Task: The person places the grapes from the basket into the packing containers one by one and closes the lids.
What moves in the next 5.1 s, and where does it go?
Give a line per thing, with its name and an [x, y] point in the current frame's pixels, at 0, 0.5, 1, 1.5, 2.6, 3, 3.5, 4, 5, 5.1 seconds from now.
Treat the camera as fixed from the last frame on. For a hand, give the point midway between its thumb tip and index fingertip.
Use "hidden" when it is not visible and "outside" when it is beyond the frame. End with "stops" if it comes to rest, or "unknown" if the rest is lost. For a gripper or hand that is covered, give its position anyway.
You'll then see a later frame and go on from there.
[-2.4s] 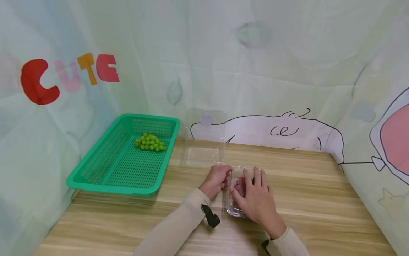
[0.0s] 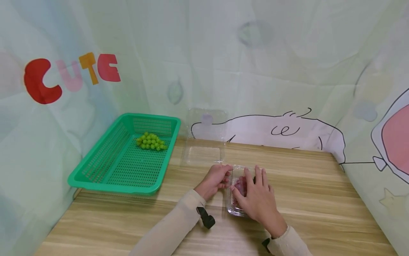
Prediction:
left hand: [224, 169] [225, 169] [224, 169] [224, 169] [221, 169] [218, 168] [214, 167] [215, 167] [211, 156] [209, 156]

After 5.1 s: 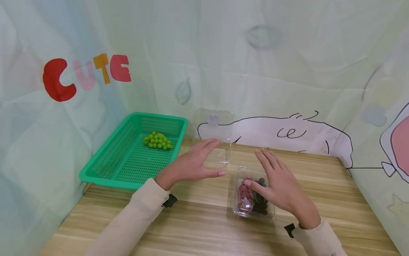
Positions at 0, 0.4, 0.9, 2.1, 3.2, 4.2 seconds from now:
clear plastic clamshell container of red and black grapes: [253, 193] [253, 193] [253, 193] [255, 194] [260, 196] [262, 199]
left hand: [215, 156] [212, 161] [222, 163] [227, 165] [224, 176] [221, 190]

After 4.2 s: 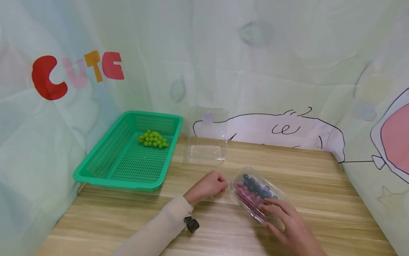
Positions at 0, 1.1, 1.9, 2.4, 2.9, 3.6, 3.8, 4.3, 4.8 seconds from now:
clear plastic clamshell container of red and black grapes: [257, 195] [256, 193] [257, 184] [258, 177] [257, 171] [256, 164] [255, 162] [254, 157] [254, 155]
left hand: [217, 187] [223, 202] [229, 194] [231, 187] [231, 180] [232, 172] [231, 170] [232, 164] [231, 161]
right hand: [252, 213] [273, 213] [272, 203] [271, 195] [270, 187] [268, 178] [267, 177] [266, 171] [265, 167]

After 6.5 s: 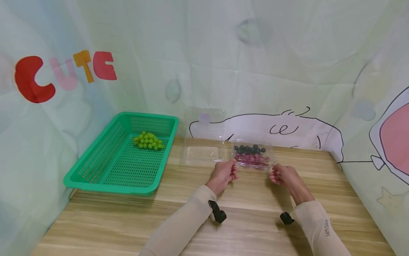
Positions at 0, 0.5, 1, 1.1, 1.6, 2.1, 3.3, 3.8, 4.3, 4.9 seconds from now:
left hand: [229, 162] [229, 161] [226, 164] [225, 165] [213, 163] [207, 158] [199, 139] [193, 143] [181, 140] [157, 131]
right hand: [263, 167] [263, 167] [261, 170] [261, 170] [261, 170] [258, 163] [245, 147] [240, 148] [230, 150] [220, 149]

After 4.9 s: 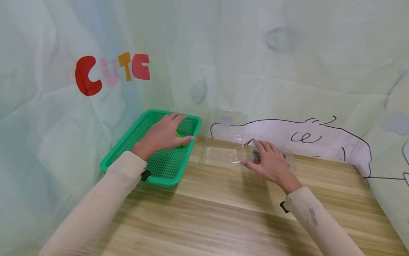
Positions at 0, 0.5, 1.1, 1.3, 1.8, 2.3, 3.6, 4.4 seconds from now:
left hand: [182, 128] [172, 127] [166, 126] [166, 126] [167, 125] [165, 127] [162, 134] [163, 136]
right hand: [240, 150] [234, 150] [232, 150] [231, 150] stops

